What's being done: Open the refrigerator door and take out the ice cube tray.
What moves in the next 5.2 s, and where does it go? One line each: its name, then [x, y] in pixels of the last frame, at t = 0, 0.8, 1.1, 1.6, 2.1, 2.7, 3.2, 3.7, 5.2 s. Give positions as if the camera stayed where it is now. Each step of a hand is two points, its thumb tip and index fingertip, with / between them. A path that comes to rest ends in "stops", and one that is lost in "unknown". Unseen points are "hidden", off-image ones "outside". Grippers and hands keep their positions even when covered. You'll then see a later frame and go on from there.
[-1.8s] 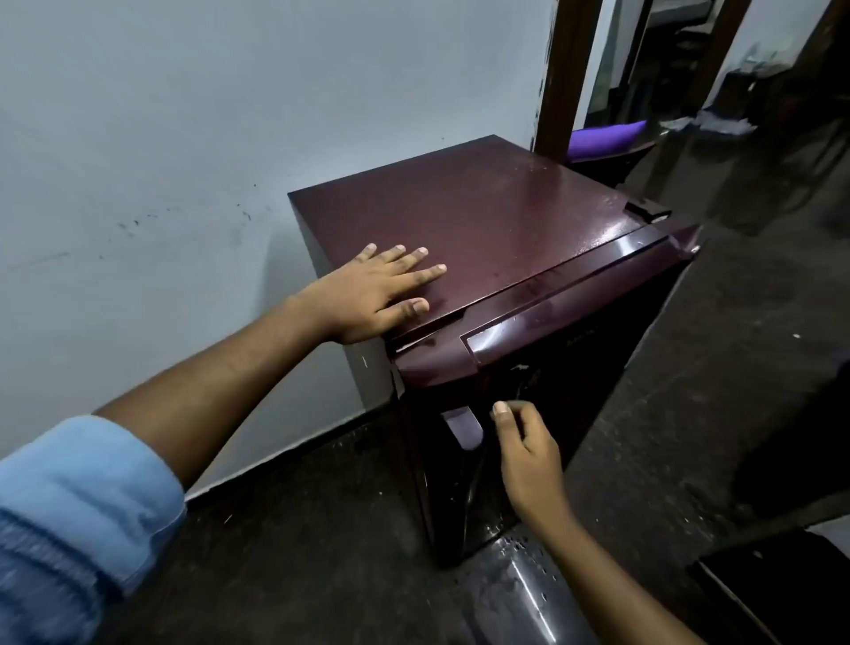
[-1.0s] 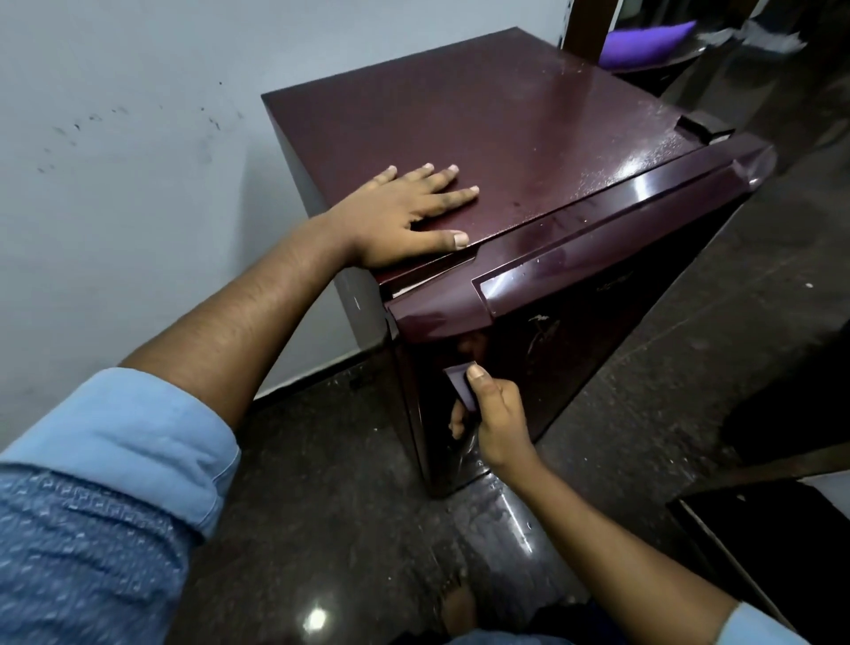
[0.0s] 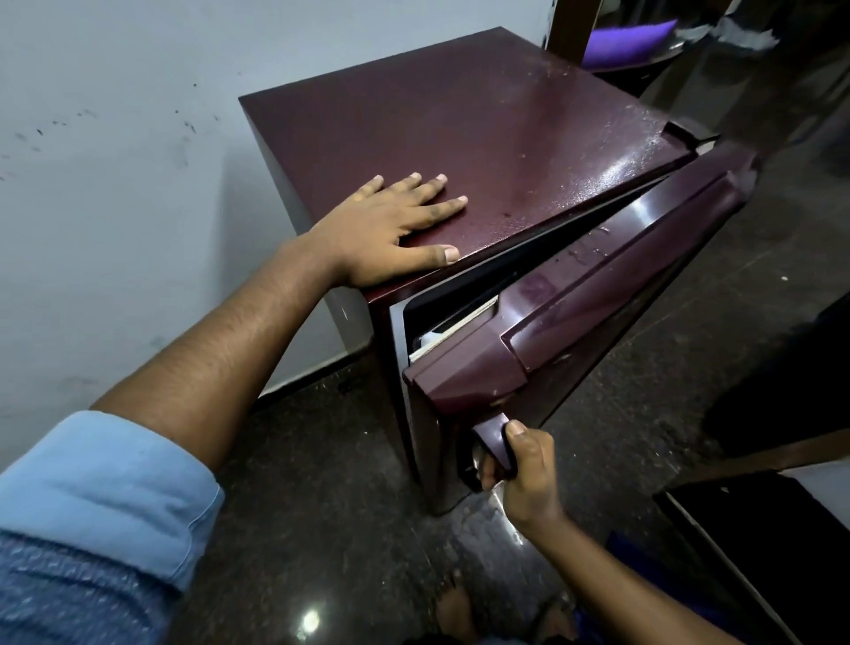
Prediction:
maroon refrigerator door: [578, 332] [642, 404] [744, 439] [825, 456] outside outside outside outside [668, 356]
left hand: [455, 249]/[463, 195] [536, 250]/[515, 203] [757, 388]/[817, 327] outside outside outside outside outside outside
right hand: [507, 423]/[484, 474] [690, 525]/[680, 556] outside outside outside outside outside outside outside

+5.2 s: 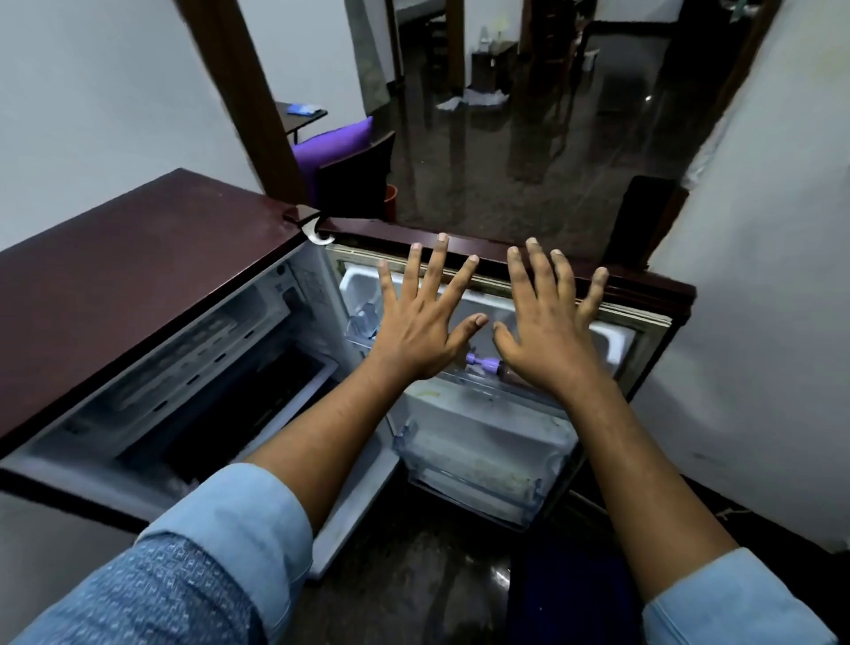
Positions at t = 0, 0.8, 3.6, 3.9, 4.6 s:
white ice cube tray: hidden hidden hidden [207, 377] [226, 423]
left hand: [482, 316]/[470, 258] [275, 376]/[236, 335] unknown
right hand: [499, 319]/[520, 247] [301, 343]/[298, 289] unknown

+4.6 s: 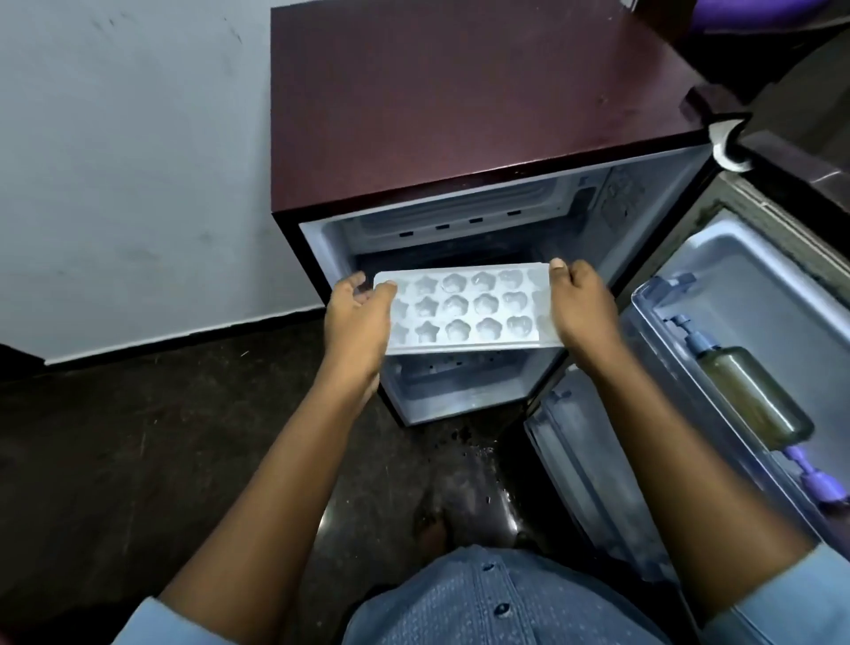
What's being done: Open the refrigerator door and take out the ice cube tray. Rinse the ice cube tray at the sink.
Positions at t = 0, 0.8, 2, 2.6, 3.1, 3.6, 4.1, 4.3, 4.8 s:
white ice cube tray: [467, 309] [549, 348] outside hidden hidden hidden hidden hidden hidden
left hand: [390, 279]/[364, 273] [459, 269]/[464, 280] outside unknown
right hand: [560, 258]/[557, 289] [687, 331]/[663, 364] unknown

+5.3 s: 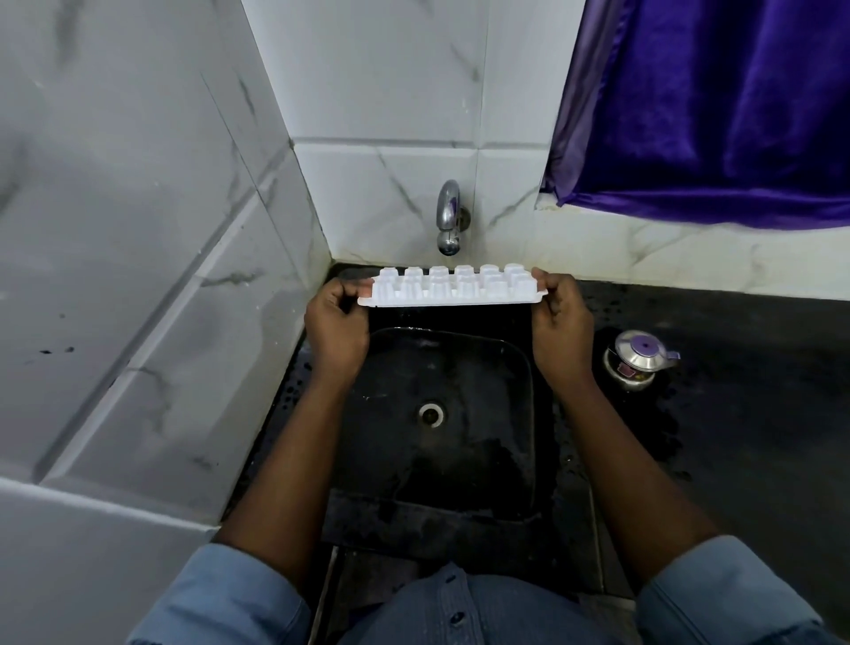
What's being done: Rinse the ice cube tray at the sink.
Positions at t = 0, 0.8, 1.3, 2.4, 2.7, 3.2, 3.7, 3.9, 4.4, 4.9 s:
white ice cube tray: [453, 287] [441, 323] [429, 329] [426, 307] [420, 309] [413, 303] [420, 314] [428, 320] [455, 317] [473, 313]
left hand: [364, 306]/[369, 299] [356, 326]/[366, 307] [354, 318]/[365, 315] [359, 306]/[368, 302] [352, 310]/[360, 306] [346, 308]/[356, 305] [355, 313]/[364, 310] [364, 319]/[372, 316] [395, 312]/[404, 310] [416, 306]/[426, 307]
right hand: [537, 300]/[534, 283] [518, 310]/[518, 294] [500, 308]/[494, 304] [452, 231]/[452, 236] [447, 234]/[448, 243] [453, 235]/[459, 235] [451, 220]/[456, 243] [475, 242]/[480, 263] [509, 297]/[516, 299] [528, 297]/[531, 303]

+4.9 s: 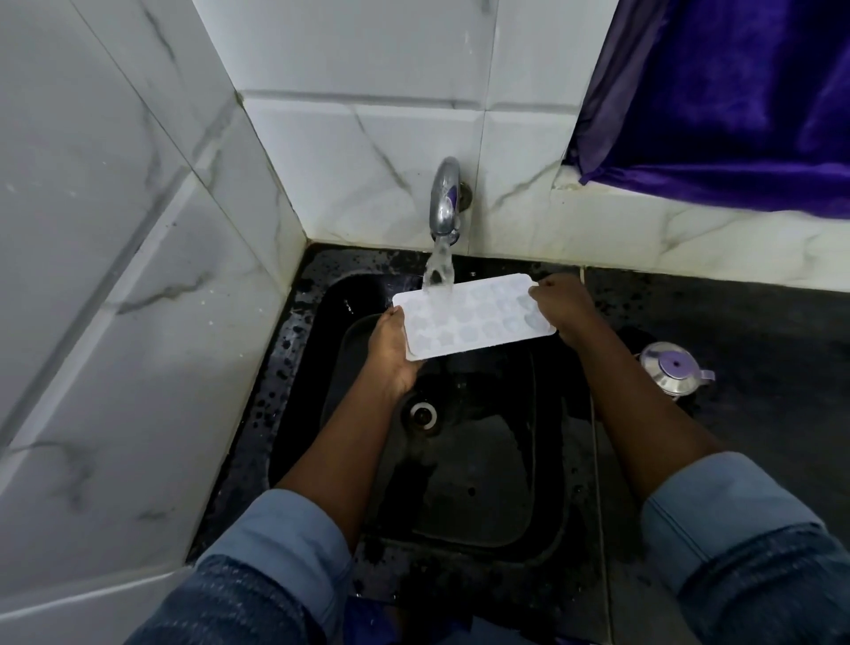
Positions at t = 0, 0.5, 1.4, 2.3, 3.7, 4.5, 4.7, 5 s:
white ice cube tray: [473, 317] [423, 321] [394, 334] [414, 377] [426, 423] [422, 419] [424, 419] [429, 423]
left hand: [406, 309]/[417, 307] [359, 326]/[368, 320] [323, 346]/[331, 335] [332, 376]/[342, 372] [310, 409]/[359, 401] [302, 406]/[358, 395] [306, 407]/[365, 399] [309, 406]/[372, 401]
right hand: [538, 297]/[542, 305] [481, 288]/[489, 303] [446, 229]/[440, 241] [480, 332]/[471, 338] [489, 354]/[476, 382] [479, 348]/[472, 374] [480, 344]/[472, 368] [453, 362]/[451, 394]

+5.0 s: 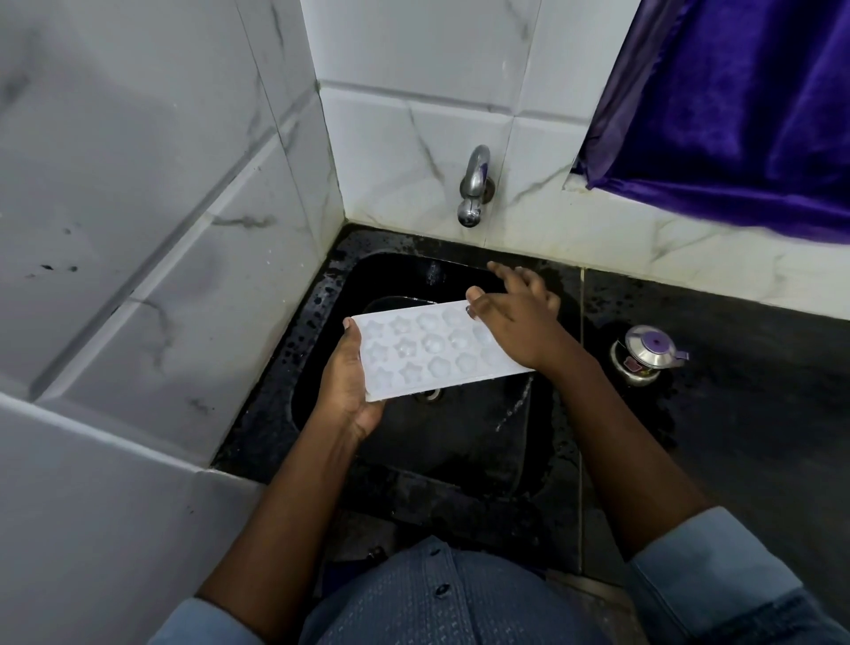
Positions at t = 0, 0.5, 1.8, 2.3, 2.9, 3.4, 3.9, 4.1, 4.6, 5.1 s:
left hand: [351, 316]/[400, 327] [351, 322]/[402, 332] [338, 326]/[386, 329] stops
right hand: [472, 292]/[465, 325] [471, 282]/[465, 329] [461, 328]/[465, 319] [459, 326]/[463, 313] [458, 325]/[464, 320] [461, 324]/[467, 324] [459, 327]/[467, 318] [441, 337]/[447, 326] stops

